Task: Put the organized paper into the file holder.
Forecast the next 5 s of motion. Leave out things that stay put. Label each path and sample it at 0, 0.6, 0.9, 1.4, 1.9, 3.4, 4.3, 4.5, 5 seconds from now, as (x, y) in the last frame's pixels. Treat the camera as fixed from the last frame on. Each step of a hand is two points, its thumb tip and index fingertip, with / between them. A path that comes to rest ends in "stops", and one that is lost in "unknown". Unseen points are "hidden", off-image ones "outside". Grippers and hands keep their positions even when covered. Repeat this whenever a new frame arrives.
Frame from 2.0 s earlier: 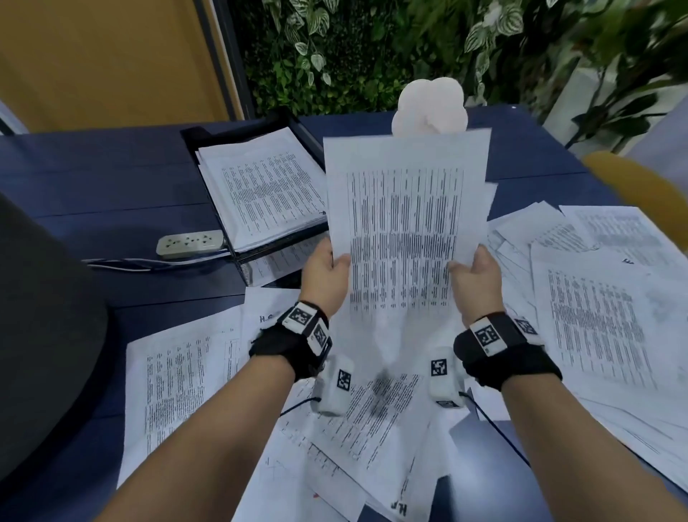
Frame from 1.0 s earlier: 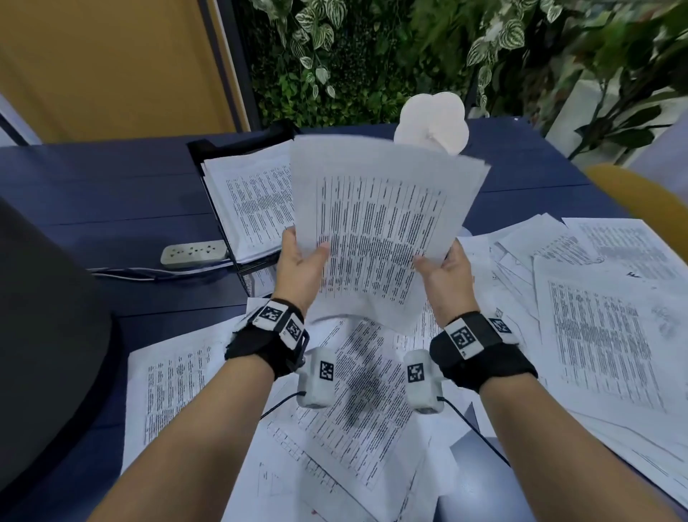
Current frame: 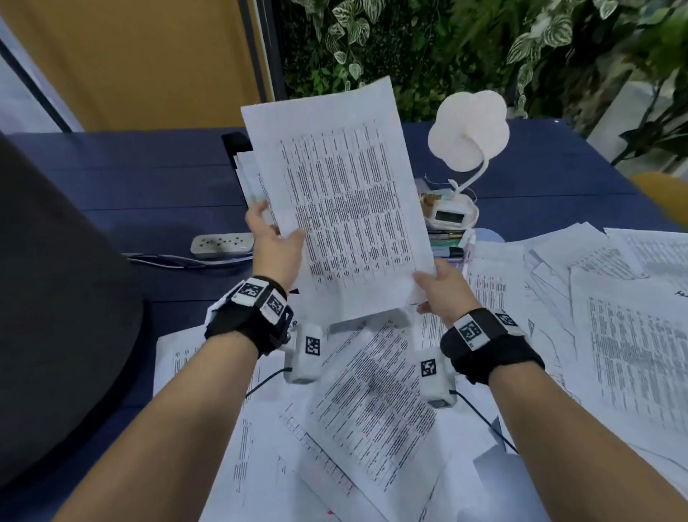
stack of printed sheets: (340, 202) (302, 168) (303, 192) stops
paper stack marked I.T in blue: hidden hidden hidden hidden (369, 404) (413, 403) (419, 364) (424, 367) (428, 360)
left hand: (301, 228)/(264, 199) (267, 213)/(258, 182) (264, 225)/(272, 226) (295, 249)/(297, 249) (306, 236)/(307, 241) (383, 375)/(356, 339) (366, 327)/(354, 326) (400, 328)/(359, 327) (403, 328)/(370, 310)
right hand: (414, 271)/(410, 260) (380, 206)/(373, 194) (367, 220)/(372, 217) (382, 255)/(381, 236) (407, 326)/(413, 307) (467, 326)/(465, 330) (440, 324)/(440, 350) (443, 353)/(445, 338) (473, 331)/(475, 308)

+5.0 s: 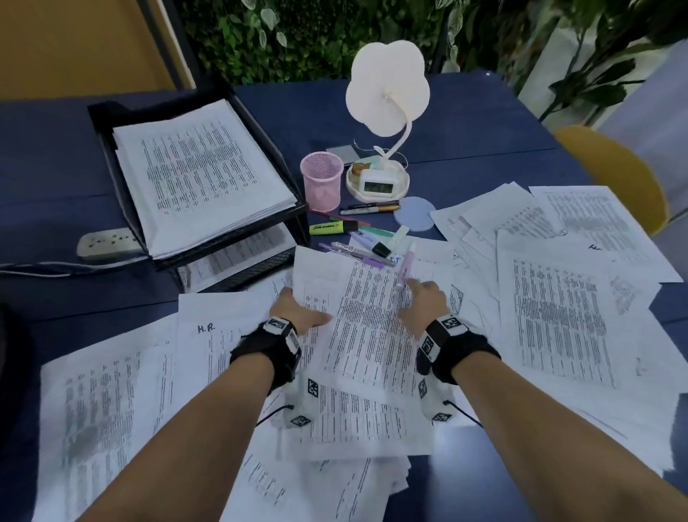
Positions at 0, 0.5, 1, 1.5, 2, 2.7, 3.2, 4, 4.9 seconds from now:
paper stack marked I.T in blue: (360, 344) (359, 346) (362, 345) (369, 340) (359, 344) (351, 338) (335, 371) (323, 203) (316, 226)
light pink pen: (405, 269) (396, 246) (387, 226) (386, 239) stops
left hand: (331, 316)/(297, 298) (335, 310)/(300, 280) (329, 304)/(291, 282) (336, 323)/(307, 313) (308, 337)/(291, 315) (274, 320)/(271, 309) (292, 318)/(261, 305) (247, 200)/(209, 171) (260, 226)/(251, 210)
right hand: (403, 309)/(406, 284) (377, 267)/(370, 268) (373, 242)/(368, 226) (413, 306)/(434, 293) (418, 320)/(427, 302) (421, 309)/(421, 311) (385, 326)/(392, 322) (382, 210)/(393, 184) (368, 242)/(366, 231)

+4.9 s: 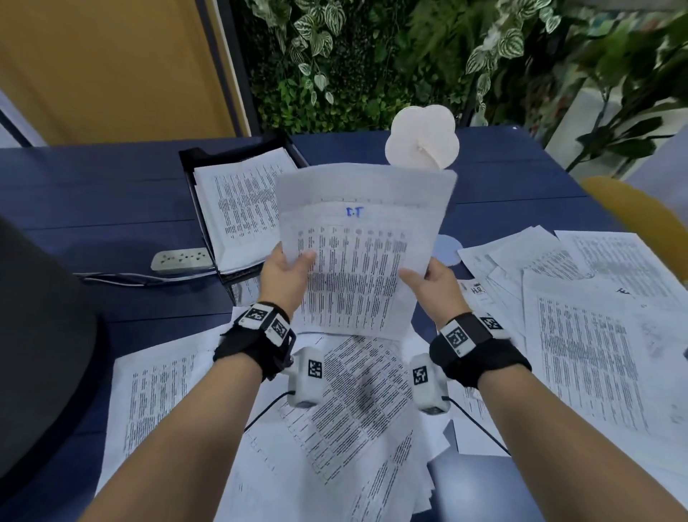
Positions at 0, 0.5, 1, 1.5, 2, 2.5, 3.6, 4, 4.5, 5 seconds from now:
paper stack marked I.T in blue: (358, 253) (336, 213) (365, 292) (357, 290) (325, 218) (314, 253) (296, 313) (285, 290) (288, 278) (290, 279)
left hand: (313, 250)/(305, 237) (292, 241)/(279, 242) (300, 285)/(290, 273) (306, 261)/(298, 265) (271, 236)/(241, 229) (283, 319)/(270, 304) (253, 322)/(235, 316) (249, 306)/(230, 299) (249, 290)/(247, 290) (255, 310)/(258, 298)
right hand: (401, 269)/(400, 260) (422, 261)/(426, 249) (433, 280)/(436, 268) (423, 257)/(415, 257) (407, 242)/(399, 240) (370, 281)/(363, 269) (353, 329)/(352, 320) (339, 287)/(334, 280) (330, 267)/(337, 263) (340, 277)/(333, 271)

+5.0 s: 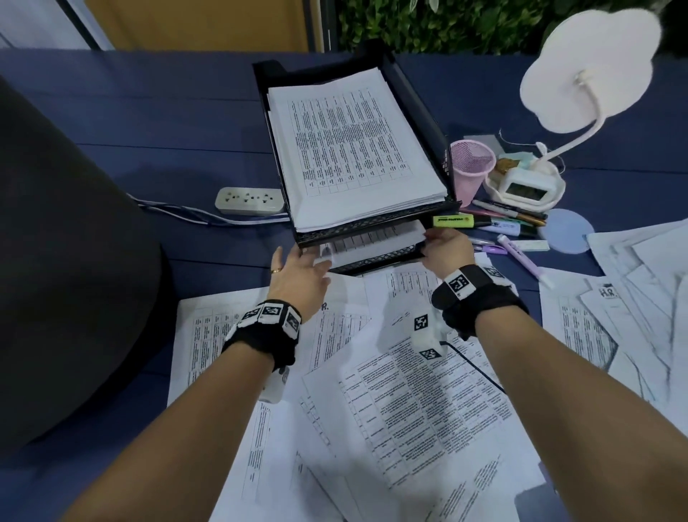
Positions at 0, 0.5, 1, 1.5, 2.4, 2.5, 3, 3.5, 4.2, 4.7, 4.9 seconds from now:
paper stack marked I.T in blue: (371, 244) (377, 259) stops
stack of sheets with printed tables: (419, 414) (419, 414) (429, 408) (450, 343) (471, 369) (473, 370) (507, 386) (516, 388) (498, 376) (613, 266) (579, 283)
left hand: (326, 274)/(330, 259) (352, 343)/(341, 325) (381, 370)/(372, 343) (384, 336)/(378, 320) (388, 324)/(386, 334) (391, 323)/(389, 324) (424, 385)/(391, 339) (411, 351)/(396, 347) (438, 344)/(431, 318) (477, 263)/(461, 228) (470, 270)/(451, 237)
right hand: (428, 248)/(419, 239) (472, 317)/(470, 308) (488, 375)/(509, 344) (522, 332)/(547, 332) (541, 368)/(534, 359) (547, 372)/(539, 373) (577, 381)/(576, 375) (596, 386)/(573, 364) (547, 366)/(555, 356) (639, 287)/(646, 269) (620, 299)/(635, 275)

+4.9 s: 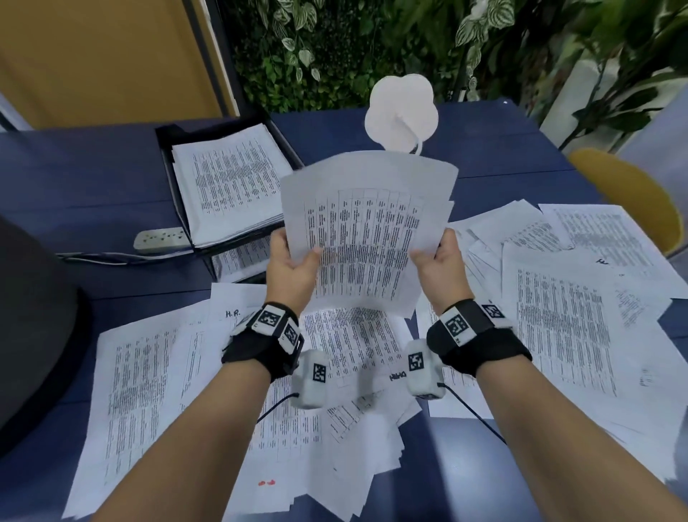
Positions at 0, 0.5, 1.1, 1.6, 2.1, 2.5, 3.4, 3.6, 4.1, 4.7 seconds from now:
stack of sheets with printed tables: (365, 237) (363, 233) (376, 312) (374, 328) (372, 316) (374, 264) (381, 226) (382, 233) (340, 189) (371, 232)
left hand: (317, 248)/(300, 228) (320, 233)/(310, 222) (325, 306)/(313, 295) (318, 321)/(303, 318) (334, 309)/(324, 289) (337, 271)/(327, 251) (333, 236)/(323, 216) (339, 240)/(326, 225) (308, 218)/(280, 228) (308, 237)/(301, 231)
right hand: (418, 250)/(421, 233) (412, 263)/(414, 250) (425, 324)/(425, 316) (424, 333)/(424, 332) (415, 329)/(424, 320) (412, 282)/(411, 268) (422, 245)/(431, 221) (420, 250)/(430, 225) (433, 261)/(439, 259) (451, 241)/(454, 232)

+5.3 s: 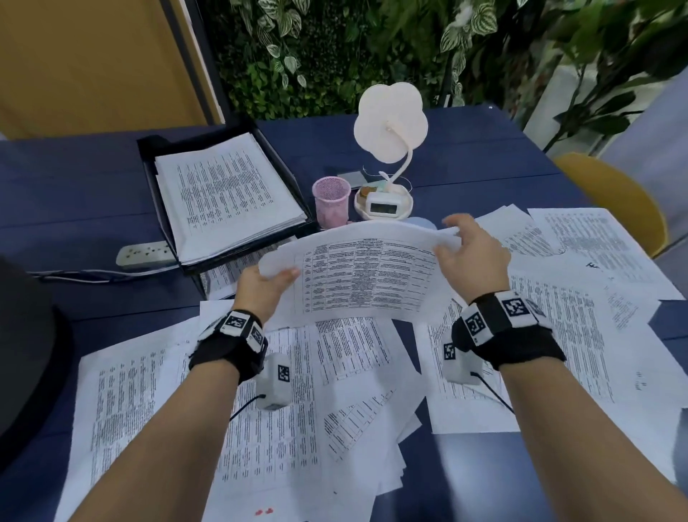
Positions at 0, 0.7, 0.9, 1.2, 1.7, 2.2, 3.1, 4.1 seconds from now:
stack of sheets with printed tables: (363, 272) (341, 217) (358, 213) (378, 233) (379, 242) (324, 237) (222, 167) (223, 192)
left hand: (298, 268)/(296, 267) (298, 243)/(248, 232) (317, 242)/(308, 228) (328, 244)/(315, 223) (327, 261)/(321, 245) (287, 260)/(271, 255) (197, 250)/(185, 225) (190, 240)/(193, 231)
right hand: (440, 243)/(443, 224) (421, 228)/(414, 228) (424, 240)/(423, 239) (426, 253)/(428, 243) (423, 272)/(418, 258) (392, 299)/(389, 299) (301, 209)/(293, 206) (295, 217)/(292, 215)

